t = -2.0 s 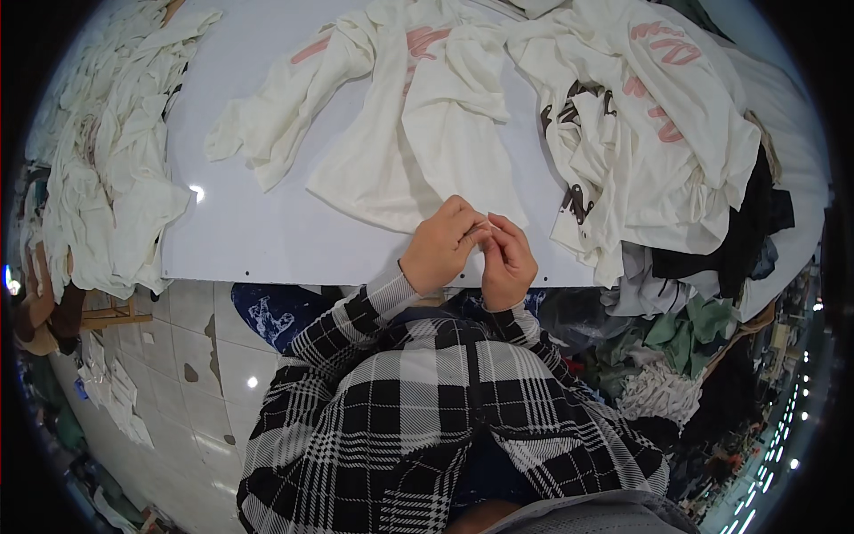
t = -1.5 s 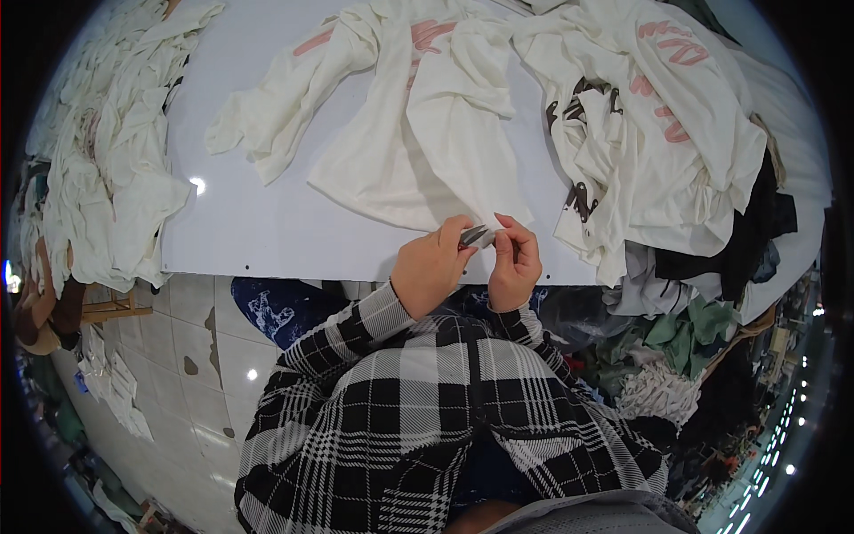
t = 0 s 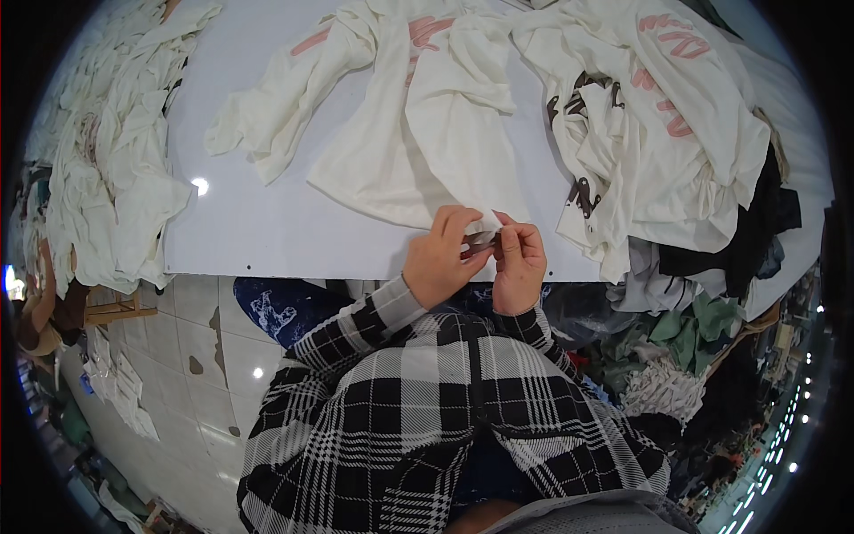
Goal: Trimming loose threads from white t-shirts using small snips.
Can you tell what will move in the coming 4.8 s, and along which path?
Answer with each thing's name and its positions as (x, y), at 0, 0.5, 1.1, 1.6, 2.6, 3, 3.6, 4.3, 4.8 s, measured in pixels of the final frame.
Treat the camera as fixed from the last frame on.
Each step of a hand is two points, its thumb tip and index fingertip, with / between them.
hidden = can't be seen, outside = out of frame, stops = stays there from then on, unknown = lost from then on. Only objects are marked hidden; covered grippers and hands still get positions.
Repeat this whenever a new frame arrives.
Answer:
small thread snips: (475, 240) (477, 192) (401, 189) (377, 219) (482, 237) (484, 227) (457, 202) (434, 199) (465, 235)
left hand: (481, 243)/(475, 211) (488, 208)/(478, 196) (426, 181)/(432, 168) (387, 200)/(390, 187) (489, 232)/(494, 214) (486, 217)/(484, 210) (484, 212)/(482, 217) (457, 220)/(451, 182) (472, 256)/(467, 197)
right hand: (509, 229)/(505, 226) (469, 239)/(471, 234) (493, 225)/(489, 225) (466, 236)/(450, 247) (518, 223)/(511, 218) (510, 225)/(512, 209) (491, 232)/(529, 192) (491, 208)/(482, 212) (494, 210)/(484, 214)

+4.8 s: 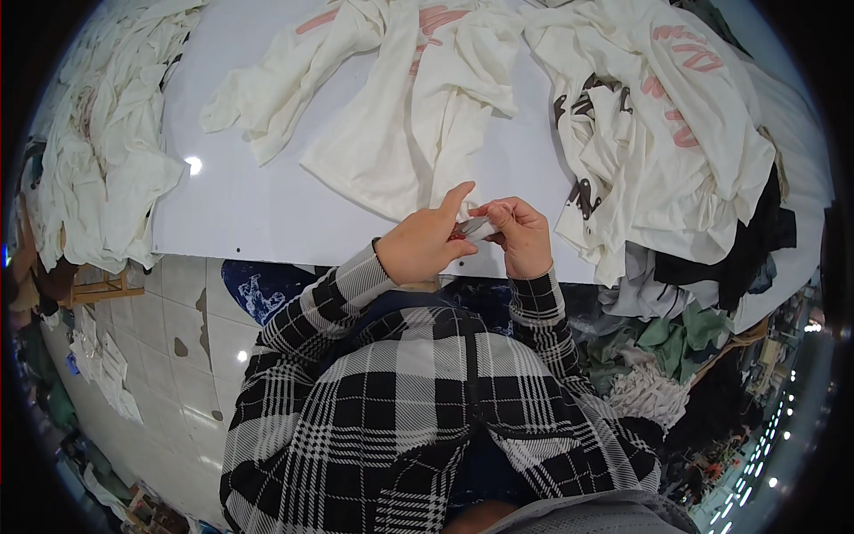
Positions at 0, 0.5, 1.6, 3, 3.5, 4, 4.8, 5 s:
small thread snips: (466, 228) (466, 229) (463, 229) (437, 208) (474, 233) (474, 230) stops
left hand: (472, 249)/(469, 189) (472, 252)/(471, 179) (467, 249)/(472, 176) (458, 225)/(452, 179) (466, 229)/(480, 217) (487, 216)/(484, 213) (469, 243)/(465, 216) (469, 240)/(466, 216)
right hand: (496, 204)/(486, 207) (496, 207)/(485, 212) (478, 198)/(468, 209) (520, 245)/(506, 227) (496, 227)/(493, 210) (488, 229)/(494, 204) (512, 215)/(505, 216) (508, 217)/(502, 217)

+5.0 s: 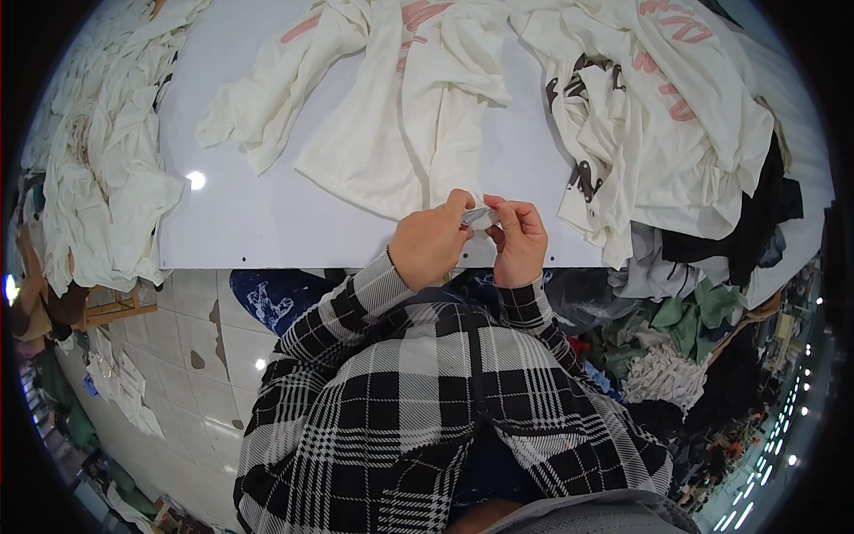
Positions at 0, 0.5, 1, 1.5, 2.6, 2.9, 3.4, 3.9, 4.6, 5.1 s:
white long-sleeved shirt with pink print: (402, 97) (405, 93) (409, 87) (433, 62) (428, 65) (424, 65) (433, 66) stops
small thread snips: (471, 216) (450, 211) (455, 180) (381, 177) (358, 189) (365, 207) (450, 188) (454, 189) (458, 184) (455, 182)
left hand: (471, 230)/(466, 206) (459, 227)/(452, 188) (458, 190)/(446, 154) (398, 172)/(395, 158) (369, 164)/(370, 142) (388, 202)/(381, 187) (458, 209)/(463, 161) (460, 205)/(467, 164) (456, 199)/(465, 163) (450, 198)/(458, 163)
right hand: (509, 205)/(503, 205) (524, 215)/(514, 212) (493, 202)/(476, 201) (554, 159)/(526, 143) (510, 174)/(497, 162) (515, 172)/(512, 165) (502, 185)/(499, 164) (502, 184)/(498, 163) (507, 181)/(498, 163) (512, 176)/(499, 162)

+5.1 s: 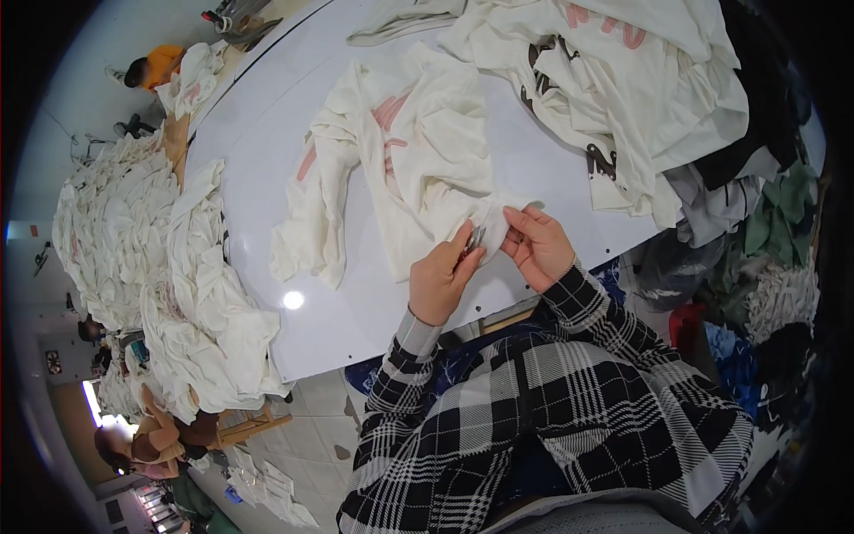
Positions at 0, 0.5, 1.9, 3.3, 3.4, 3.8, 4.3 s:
right hand: (512, 210)/(500, 204) (509, 213)/(496, 206) (505, 219)/(496, 209) (500, 226)/(494, 207) stops

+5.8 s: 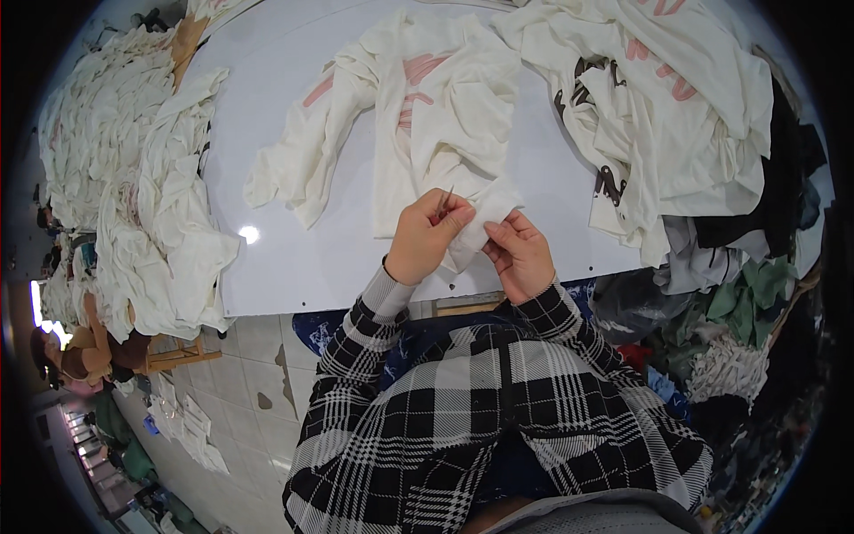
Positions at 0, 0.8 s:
small thread snips: (443, 207) (453, 235)
left hand: (469, 214)/(464, 214) (463, 249)/(443, 219)

